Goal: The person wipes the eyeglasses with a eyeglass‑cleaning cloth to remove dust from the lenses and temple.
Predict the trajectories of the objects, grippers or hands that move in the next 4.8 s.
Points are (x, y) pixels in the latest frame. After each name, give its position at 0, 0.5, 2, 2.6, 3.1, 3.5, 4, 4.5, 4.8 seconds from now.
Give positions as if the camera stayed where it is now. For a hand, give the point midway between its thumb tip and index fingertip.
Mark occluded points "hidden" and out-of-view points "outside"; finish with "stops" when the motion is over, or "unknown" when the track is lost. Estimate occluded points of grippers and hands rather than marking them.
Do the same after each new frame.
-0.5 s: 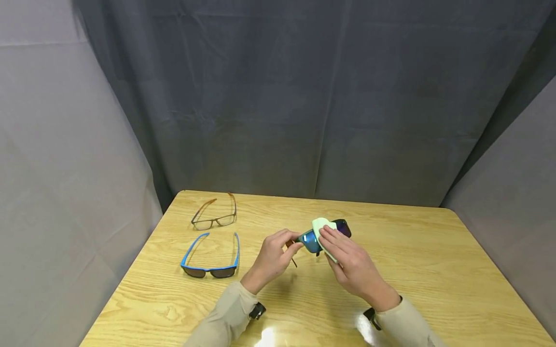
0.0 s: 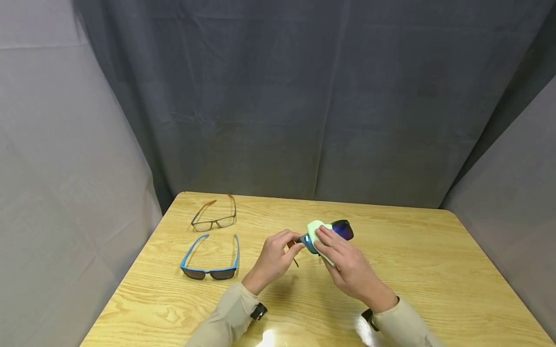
green-framed sunglasses: (326, 237) (324, 237) (319, 239) (324, 247) (324, 249) (322, 246) (316, 245) stops
light green cleaning cloth: (317, 233) (313, 236) (357, 236) (354, 232) (354, 232) (353, 230) (346, 232) stops
left hand: (312, 240) (311, 239) (300, 240) (305, 247) (304, 247) (302, 242) (297, 236) stops
right hand: (324, 247) (321, 249) (368, 230) (358, 228) (360, 229) (361, 231) (354, 238) (355, 238) (352, 233)

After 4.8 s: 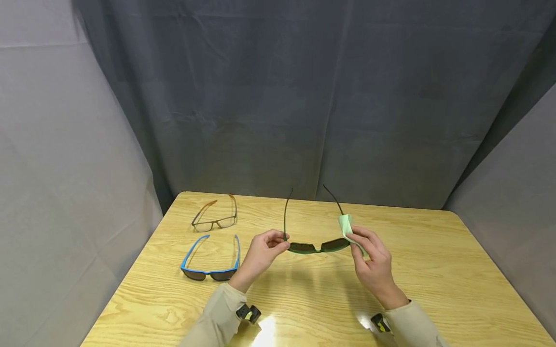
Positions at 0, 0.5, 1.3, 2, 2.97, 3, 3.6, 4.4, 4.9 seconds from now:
light green cleaning cloth: (348, 230) (349, 230) (342, 238) (325, 243) (337, 238) (338, 238) (335, 237) (331, 239) (320, 240)
left hand: (298, 239) (295, 236) (297, 240) (303, 243) (307, 242) stops
right hand: (355, 235) (356, 234) (352, 240) (334, 253) (343, 246) (343, 246) (340, 244) (341, 244) (330, 247)

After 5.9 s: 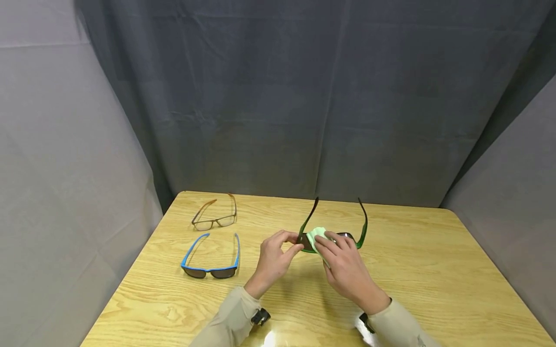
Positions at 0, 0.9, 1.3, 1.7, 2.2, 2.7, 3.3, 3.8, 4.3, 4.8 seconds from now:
green-framed sunglasses: (329, 240) (334, 242) (331, 241) (330, 238) (320, 232) (312, 232) (315, 240) stops
light green cleaning cloth: (316, 237) (312, 237) (310, 237) (308, 237) (308, 246) (347, 249) (354, 237) (351, 238) (343, 240) (342, 240)
left hand: (310, 240) (313, 240) (312, 240) (310, 238) (304, 232) (294, 232) (298, 238) stops
right hand: (325, 248) (320, 245) (318, 248) (317, 249) (320, 254) (349, 244) (363, 235) (354, 238) (355, 235) (353, 233)

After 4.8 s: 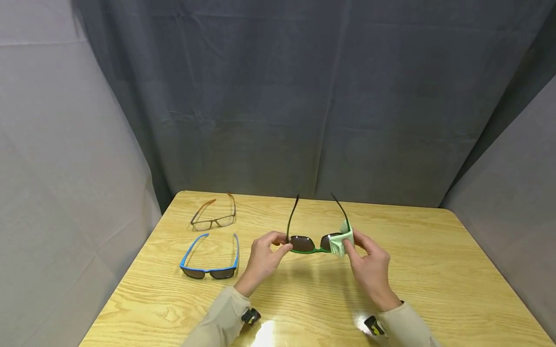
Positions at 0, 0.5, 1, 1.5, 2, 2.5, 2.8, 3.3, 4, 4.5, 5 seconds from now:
green-framed sunglasses: (317, 241) (317, 242) (316, 241) (314, 241) (315, 242) (319, 247) stops
light green cleaning cloth: (341, 240) (341, 242) (339, 242) (338, 242) (337, 242) (338, 239) (336, 237) (332, 237) (327, 239) (333, 230) (348, 222)
left hand: (299, 240) (300, 239) (299, 238) (298, 237) (298, 240) (301, 245) (302, 247) (303, 249) stops
right hand: (353, 233) (353, 236) (351, 236) (349, 237) (348, 236) (348, 234) (347, 233) (344, 232) (338, 234) (344, 226) (359, 218)

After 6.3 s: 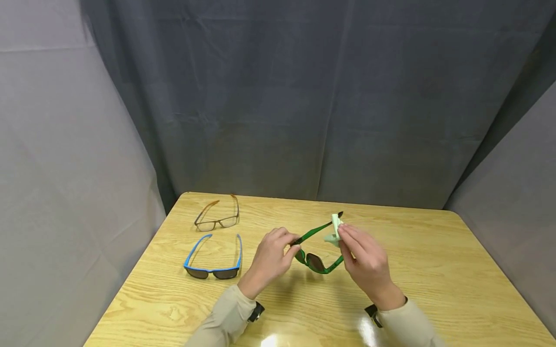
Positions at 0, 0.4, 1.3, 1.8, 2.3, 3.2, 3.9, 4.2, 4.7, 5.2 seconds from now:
green-framed sunglasses: (314, 255) (312, 254) (306, 254) (305, 258) (304, 263) (297, 260) (293, 267) (291, 269) (287, 270) (281, 266)
light green cleaning cloth: (334, 231) (324, 232) (316, 231) (315, 233) (318, 233) (325, 228) (327, 230) (329, 230) (350, 229) (366, 253)
left hand: (309, 242) (311, 240) (315, 239) (317, 241) (314, 244) (303, 243) (296, 243) (294, 244) (284, 241) (270, 248)
right hand: (346, 232) (331, 240) (321, 238) (321, 235) (325, 235) (332, 230) (334, 231) (336, 231) (358, 231) (371, 248)

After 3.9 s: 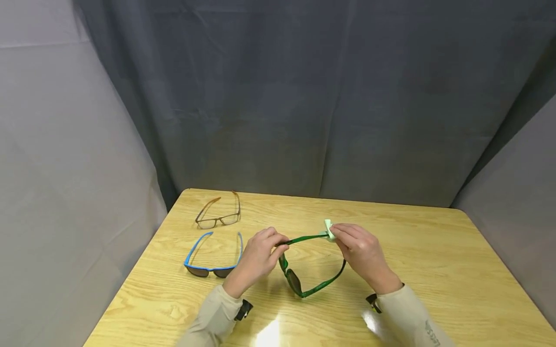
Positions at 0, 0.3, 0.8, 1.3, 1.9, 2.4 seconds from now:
green-framed sunglasses: (294, 268) (292, 270) (287, 270) (282, 266) (287, 266) hidden
light green cleaning cloth: (329, 230) (330, 230) (353, 229) (369, 254) (375, 270) hidden
left hand: (297, 243) (295, 244) (285, 241) (270, 248) (270, 252) unknown
right hand: (337, 231) (338, 231) (361, 231) (375, 248) (380, 264) unknown

